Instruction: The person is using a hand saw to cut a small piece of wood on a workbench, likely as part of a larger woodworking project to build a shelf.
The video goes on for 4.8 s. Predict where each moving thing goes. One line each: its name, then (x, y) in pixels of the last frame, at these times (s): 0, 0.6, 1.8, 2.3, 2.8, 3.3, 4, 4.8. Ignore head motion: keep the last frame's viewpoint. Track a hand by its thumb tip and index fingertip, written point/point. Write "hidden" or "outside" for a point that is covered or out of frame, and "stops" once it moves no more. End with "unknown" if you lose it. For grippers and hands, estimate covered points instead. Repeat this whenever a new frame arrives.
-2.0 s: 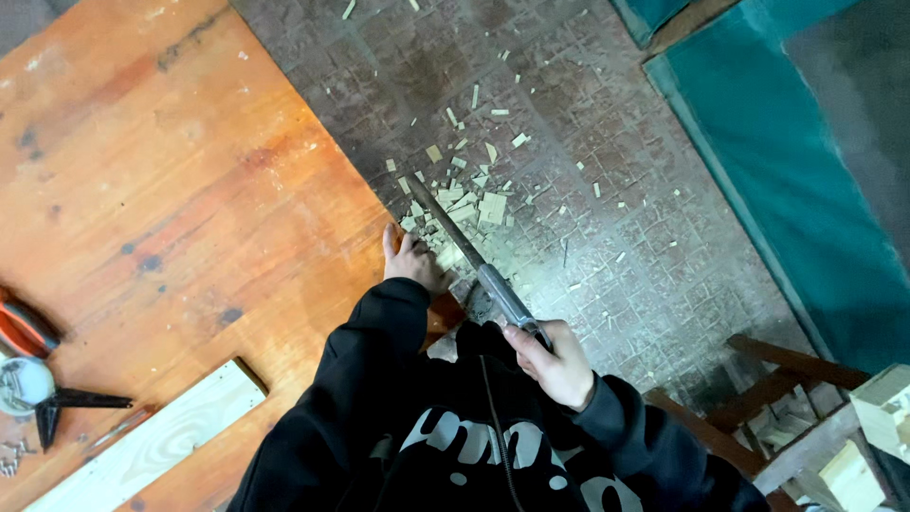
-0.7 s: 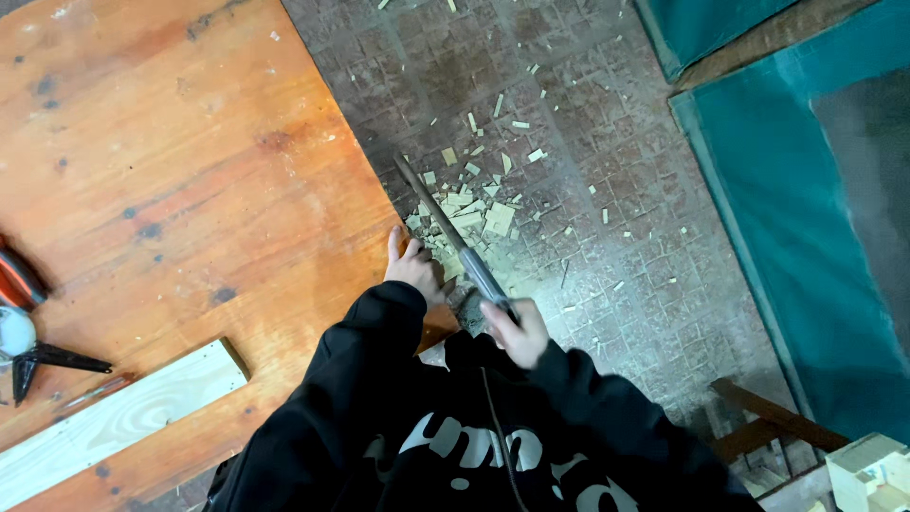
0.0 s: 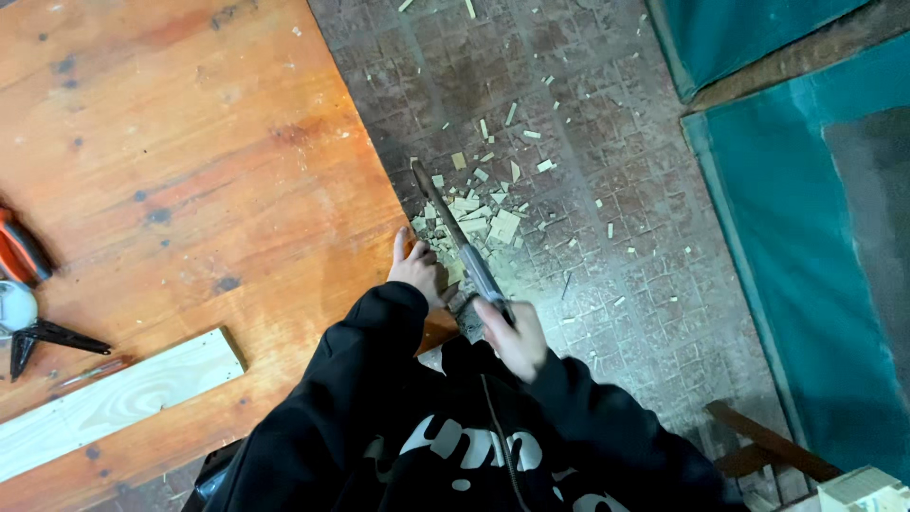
hacksaw with grey metal handle: (466, 247) (468, 252) (486, 284) (484, 285) (478, 277) (477, 273) (499, 309) (491, 269)
right hand: (477, 302)/(494, 343) (479, 307)/(495, 350) (498, 346)/(523, 403) (503, 359)/(514, 393) (494, 343)/(504, 375) (488, 324)/(516, 369) (484, 334)/(496, 370) (513, 329)/(523, 361)

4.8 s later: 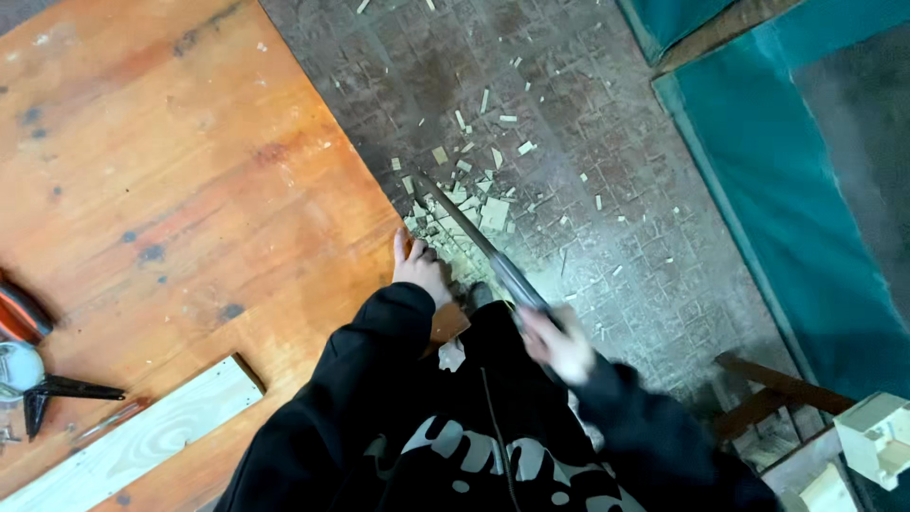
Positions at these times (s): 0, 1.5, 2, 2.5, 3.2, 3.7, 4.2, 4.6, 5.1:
hacksaw with grey metal handle: (493, 256) (491, 285) (486, 289) (484, 288) (477, 277) (472, 269) (463, 250) (469, 273) (466, 261)
left hand: (448, 286)/(436, 277) (455, 284)/(439, 266) (465, 286)/(435, 269) (460, 282)/(435, 277) (457, 283)/(437, 271) (451, 277)/(437, 272) (446, 265)/(440, 269) (456, 278)/(435, 278) (455, 279)/(440, 278)
right hand: (524, 312)/(537, 341) (514, 344)/(547, 392) (513, 354)/(544, 386) (513, 353)/(542, 385) (496, 333)/(523, 378) (489, 327)/(512, 370) (479, 301)/(504, 345) (494, 335)/(508, 364) (491, 319)/(508, 355)

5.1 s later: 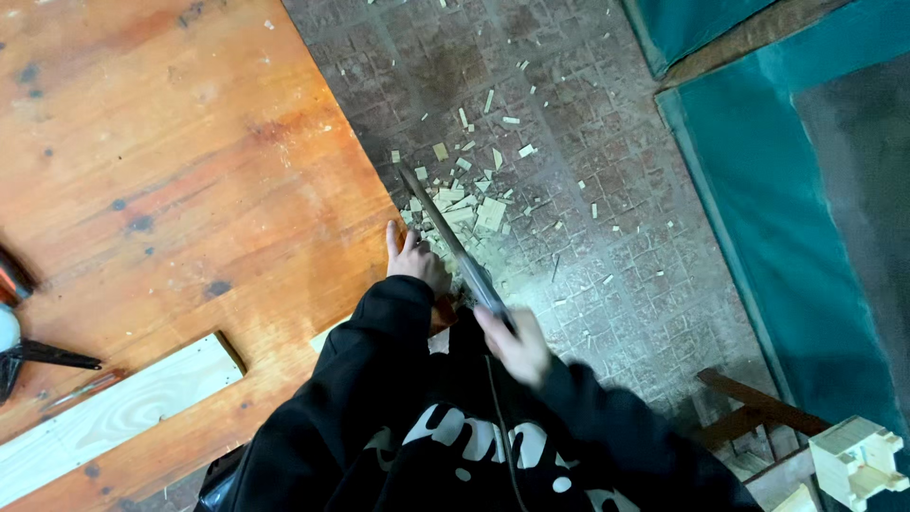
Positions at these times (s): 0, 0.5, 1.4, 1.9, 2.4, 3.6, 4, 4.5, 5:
hacksaw with grey metal handle: (459, 253) (454, 240) (480, 272) (484, 280) (484, 287) (474, 256) (489, 282) (492, 287) (496, 299)
right hand: (480, 312)/(495, 349) (470, 290)/(488, 333) (506, 334)/(539, 380) (515, 361)/(528, 395) (504, 350)/(540, 405) (488, 314)/(502, 351) (512, 357)/(540, 416) (523, 367)/(543, 406) (528, 379)/(536, 412)

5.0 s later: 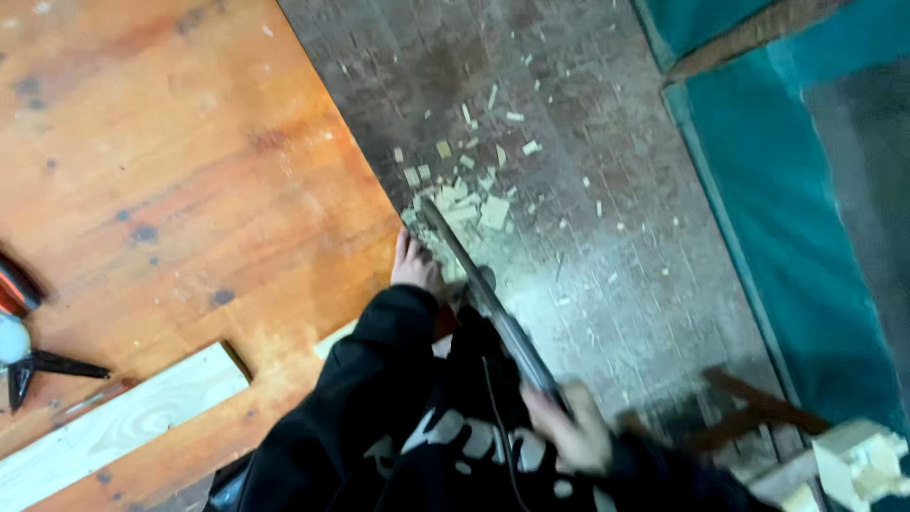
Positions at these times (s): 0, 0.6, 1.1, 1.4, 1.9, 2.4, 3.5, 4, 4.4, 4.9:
hacksaw with grey metal handle: (496, 309) (504, 295) (457, 237) (447, 243) (452, 246) (483, 301) (493, 314) (478, 311) (472, 298) (479, 296)
left hand: (440, 267)/(436, 268) (448, 269)/(438, 267) (456, 278)/(443, 265) (454, 292)/(440, 271) (431, 297)/(433, 273) (439, 296)/(432, 278) stops
right hand: (528, 391)/(536, 423) (530, 362)/(548, 409) (468, 279)/(492, 318) (463, 283)/(488, 324) (462, 288)/(487, 333) (507, 355)/(514, 410) (529, 401)/(533, 431) (516, 383)/(524, 438) (512, 386)/(521, 420) (516, 385)/(520, 423)

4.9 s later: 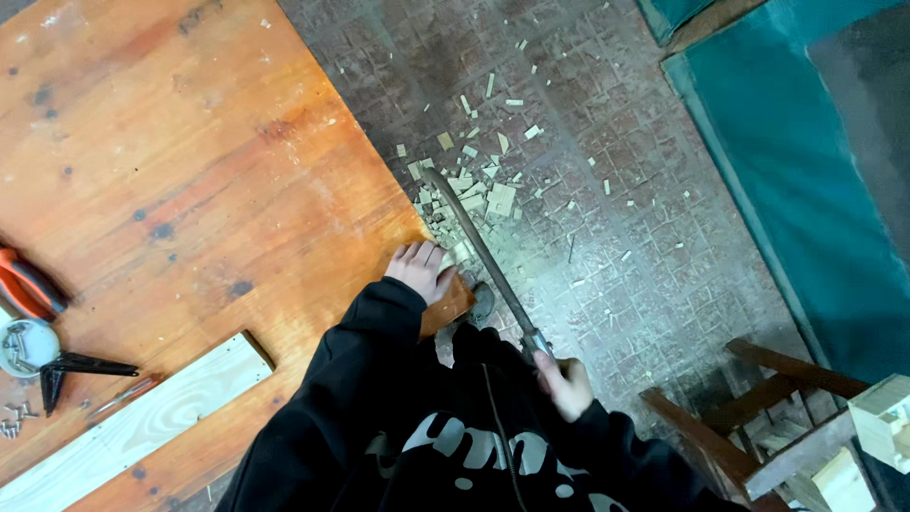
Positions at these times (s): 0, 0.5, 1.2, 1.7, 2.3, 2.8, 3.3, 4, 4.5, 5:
hacksaw with grey metal handle: (492, 267) (496, 269) (483, 262) (498, 278) (485, 262) (491, 267) (492, 269) (459, 215) stops
right hand: (536, 353)/(542, 390) (538, 354)/(544, 389) (527, 350)/(531, 380) (543, 361)/(548, 388) (520, 344)/(524, 383) (534, 351)/(538, 384) (537, 353)/(544, 392) (496, 300)/(508, 343) (488, 297)/(500, 337) (474, 281)/(484, 319)

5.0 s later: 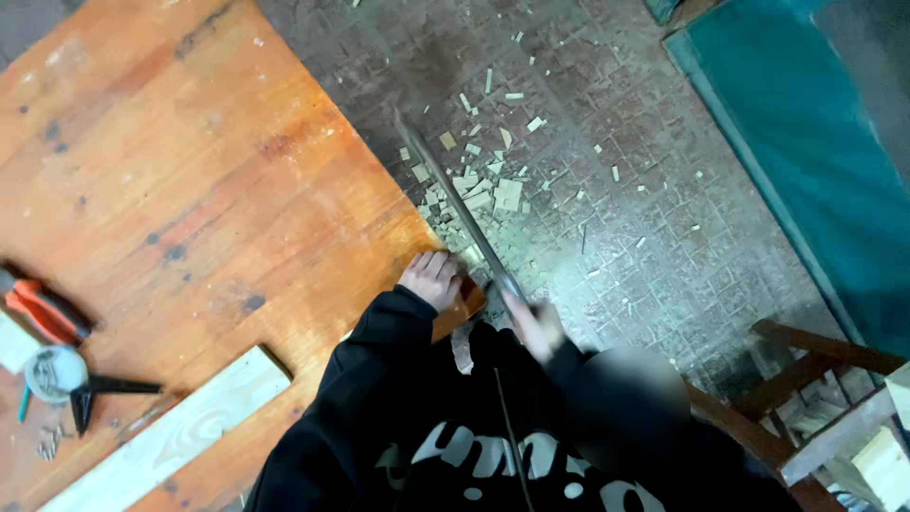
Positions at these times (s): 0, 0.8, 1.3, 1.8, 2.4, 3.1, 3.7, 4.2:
hacksaw with grey metal handle: (464, 213) (461, 223) (485, 246) (511, 272) (498, 260) (492, 269) (530, 286) (494, 245)
right hand: (484, 284)/(497, 321) (502, 300)/(518, 337) (527, 328)/(536, 363) (554, 359)/(562, 390) (549, 343)/(542, 363) (546, 352)/(566, 391) (564, 382)/(577, 379) (531, 315)/(547, 331)

